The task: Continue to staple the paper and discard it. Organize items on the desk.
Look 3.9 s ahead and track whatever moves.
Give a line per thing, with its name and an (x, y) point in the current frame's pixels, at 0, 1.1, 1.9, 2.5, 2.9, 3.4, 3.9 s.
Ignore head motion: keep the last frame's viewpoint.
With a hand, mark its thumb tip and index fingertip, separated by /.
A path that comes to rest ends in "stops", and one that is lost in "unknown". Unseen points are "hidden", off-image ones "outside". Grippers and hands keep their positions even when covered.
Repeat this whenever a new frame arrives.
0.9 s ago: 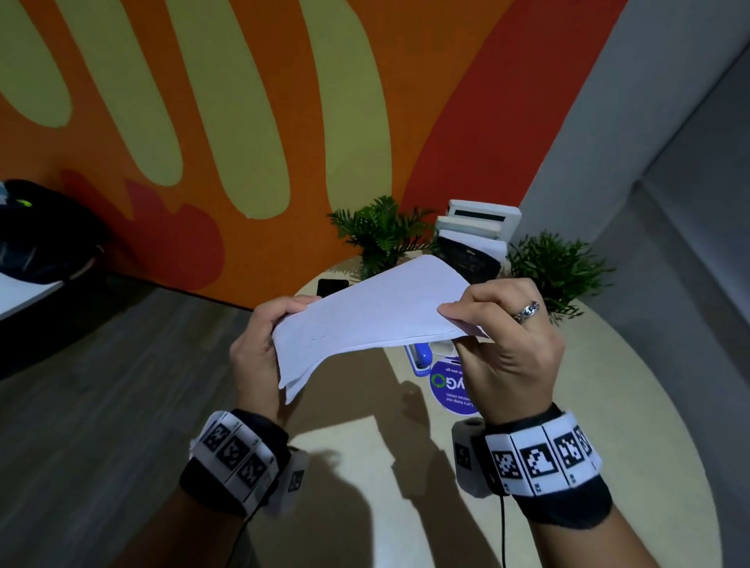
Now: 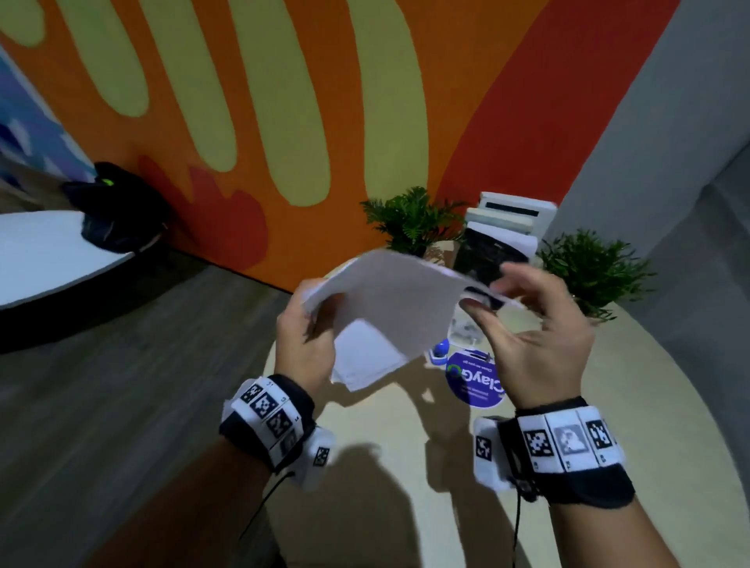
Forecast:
white paper sheets: (387, 314) (239, 401) (256, 408) (223, 376) hidden hidden hidden
blue and white stapler: (439, 349) (439, 349) (439, 349) (439, 349) (439, 349) (439, 349) (432, 313)
black stapler: hidden hidden hidden hidden (499, 438) (518, 429) (520, 338)
left hand: (342, 310)/(351, 285) (198, 407)/(200, 407) (232, 405)/(232, 402) (215, 346)/(226, 347) (304, 342)/(319, 337) (437, 366)/(434, 359) (444, 330)/(430, 325)
right hand: (471, 300)/(500, 273) (259, 414)/(270, 417) (271, 421)/(290, 418) (245, 334)/(239, 335) (370, 345)/(372, 353) (509, 444)/(516, 438) (524, 352)/(531, 357)

